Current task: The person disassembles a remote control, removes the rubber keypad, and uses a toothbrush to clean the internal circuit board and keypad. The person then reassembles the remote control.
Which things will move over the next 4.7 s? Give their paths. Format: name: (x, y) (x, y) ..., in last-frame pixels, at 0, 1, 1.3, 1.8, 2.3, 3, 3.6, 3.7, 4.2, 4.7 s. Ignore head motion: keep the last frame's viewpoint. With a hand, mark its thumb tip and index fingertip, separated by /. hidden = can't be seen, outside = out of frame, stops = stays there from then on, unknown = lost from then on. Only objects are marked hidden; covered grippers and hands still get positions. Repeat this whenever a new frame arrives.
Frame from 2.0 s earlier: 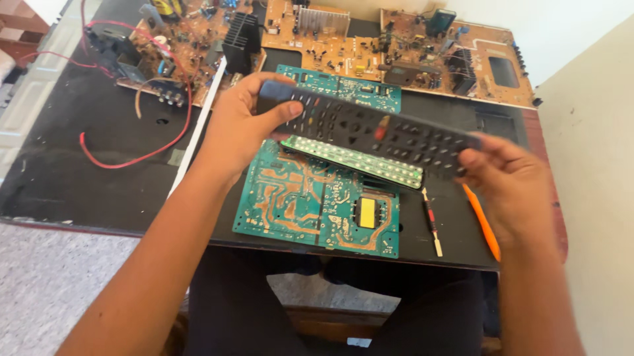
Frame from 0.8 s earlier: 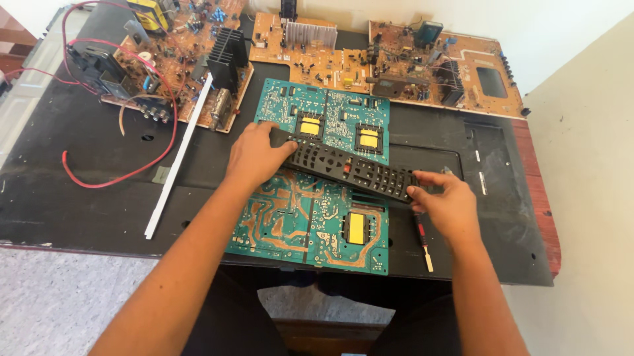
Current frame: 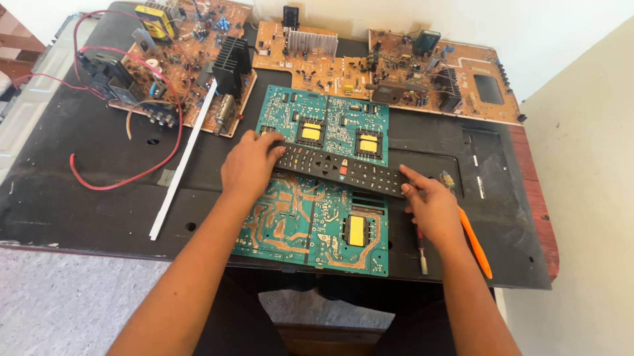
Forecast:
black remote control: (337, 169) (333, 166) (334, 168) (334, 165) (331, 171) (319, 198) (321, 210) (325, 205) (338, 211) (333, 214)
left hand: (281, 150)/(279, 141) (292, 166)/(278, 132) (295, 170)/(281, 134) (297, 166)/(311, 140) (300, 188)/(313, 152) (291, 214)/(289, 180) (293, 235)/(296, 197) (298, 236)/(296, 199) (337, 241)/(321, 220) (333, 236)/(316, 218)
right hand: (403, 189)/(403, 168) (404, 182)/(400, 163) (408, 192)/(384, 160) (406, 192)/(381, 159) (399, 183)/(387, 159) (369, 210)/(370, 181) (375, 211)/(377, 176) (383, 193)/(393, 153) (373, 141)/(345, 141) (356, 146)/(335, 151)

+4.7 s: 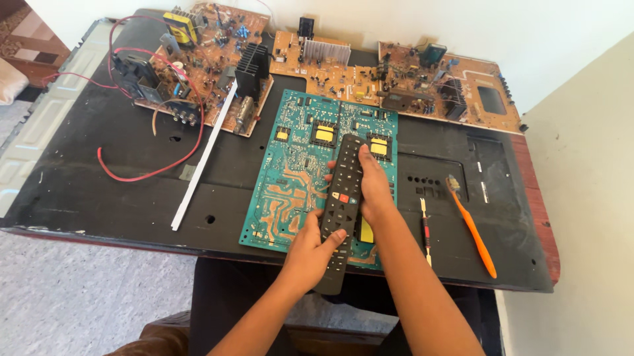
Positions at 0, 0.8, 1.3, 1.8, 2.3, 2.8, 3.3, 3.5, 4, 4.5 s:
black remote control: (342, 209) (347, 215) (347, 214) (346, 213) (329, 189) (324, 203) (324, 205) (321, 200) (319, 192) (299, 186)
left hand: (343, 229)/(326, 212) (346, 241)/(333, 221) (331, 219)/(333, 217) (333, 222)/(331, 217) (317, 197)/(321, 195) (315, 184)/(320, 192) (317, 187)/(320, 193) (311, 179)/(317, 188) (311, 190)/(316, 182) (290, 180)/(299, 174)
right hand: (365, 146)/(346, 151) (380, 150)/(355, 150) (347, 155)/(346, 155) (347, 153)/(347, 154) (339, 193)/(332, 181) (332, 194)/(322, 195) (332, 196)/(321, 197) (334, 192)/(320, 199) (335, 197)/(324, 202) (325, 203)/(316, 213)

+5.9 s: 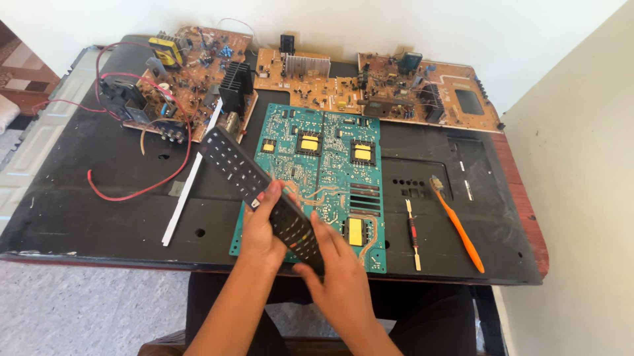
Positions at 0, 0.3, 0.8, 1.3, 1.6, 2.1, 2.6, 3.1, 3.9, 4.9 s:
black remote control: (271, 205) (288, 194) (284, 202) (303, 225) (320, 244) (324, 231) (316, 237) (336, 251) (339, 197) (341, 203)
left hand: (277, 184)/(273, 180) (244, 179)/(281, 169) (285, 179)/(278, 159) (319, 208)/(313, 186) (346, 246)/(340, 214) (342, 247)/(328, 212) (347, 242)/(321, 188) (338, 246)/(318, 216) (275, 177)/(264, 156) (285, 202)/(286, 192)
right hand: (296, 267)/(318, 212) (308, 263)/(322, 214) (323, 248)/(312, 233) (315, 253)/(311, 243) (367, 197)/(347, 180) (371, 189)/(341, 182) (385, 186)/(360, 174) (355, 182)/(337, 189) (357, 154)/(329, 163) (336, 156)/(326, 162)

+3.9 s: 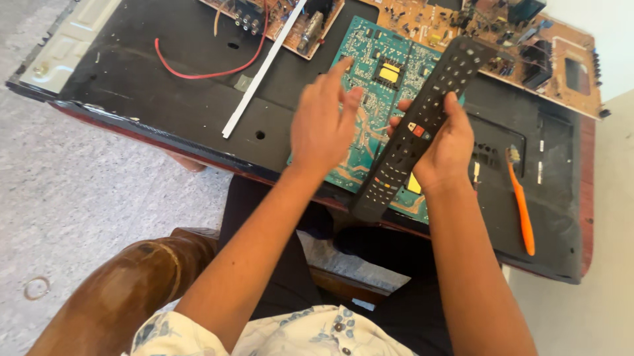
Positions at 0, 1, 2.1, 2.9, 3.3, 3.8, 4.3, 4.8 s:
black remote control: (414, 138) (418, 144) (394, 113) (396, 124) (393, 122) (392, 123) (395, 124) (393, 149)
orange toothbrush: (522, 203) (522, 203) (522, 203) (522, 203) (522, 203) (523, 196) (522, 171) (424, 159)
metal pry tool with red and black grip: (475, 183) hidden (472, 191) (461, 174) (476, 186) (470, 178) stops
left hand: (362, 94)/(353, 67) (353, 128)/(357, 118) (405, 162)/(382, 95) (387, 175)/(384, 97) (383, 170)/(381, 97) (384, 171)/(381, 99) (382, 170)/(386, 101) (370, 180)/(393, 124)
right hand: (455, 95)/(417, 98) (435, 90)/(416, 95) (453, 199)/(478, 177) (468, 158)/(467, 136) (469, 182)/(478, 169) (511, 194)/(524, 180) (521, 176)/(534, 158) (426, 158)/(426, 131)

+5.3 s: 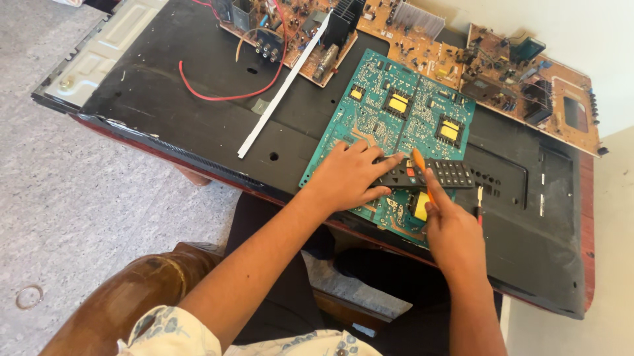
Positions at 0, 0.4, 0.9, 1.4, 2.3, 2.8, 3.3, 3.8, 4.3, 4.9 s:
orange toothbrush: (432, 196) (453, 191) (462, 197) (473, 200) (461, 197) (426, 203) (427, 205) (431, 207) (442, 209) (438, 202)
right hand: (429, 210)/(430, 174) (445, 203)/(449, 168) (458, 208)/(462, 174) (466, 205)/(474, 174) (453, 207)/(458, 176) (420, 215)/(422, 181) (421, 214)/(423, 180) (424, 220)/(426, 185) (436, 226)/(438, 189) (433, 214)/(436, 184)

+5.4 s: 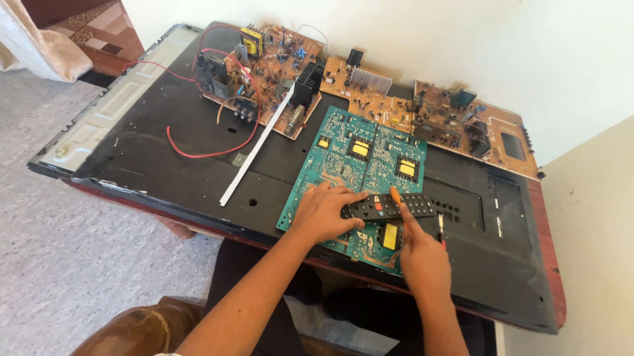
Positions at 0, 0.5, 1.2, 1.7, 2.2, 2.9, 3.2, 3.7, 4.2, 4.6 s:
orange toothbrush: (408, 222) (395, 233) (392, 239) (388, 238) (389, 241) (420, 235) (411, 235) (442, 243) (442, 246) (427, 243)
left hand: (362, 229)/(365, 196) (363, 231)/(365, 198) (363, 230)/(367, 197) (371, 223)/(367, 194) (375, 227)/(370, 197) stops
right hand: (405, 235)/(404, 205) (394, 249)/(389, 214) (393, 253)/(388, 218) (387, 251)/(386, 220) (386, 255)/(384, 224) (418, 249)/(417, 218) (408, 253)/(407, 220) (436, 258)/(441, 227) (437, 255)/(441, 223) (423, 257)/(425, 223)

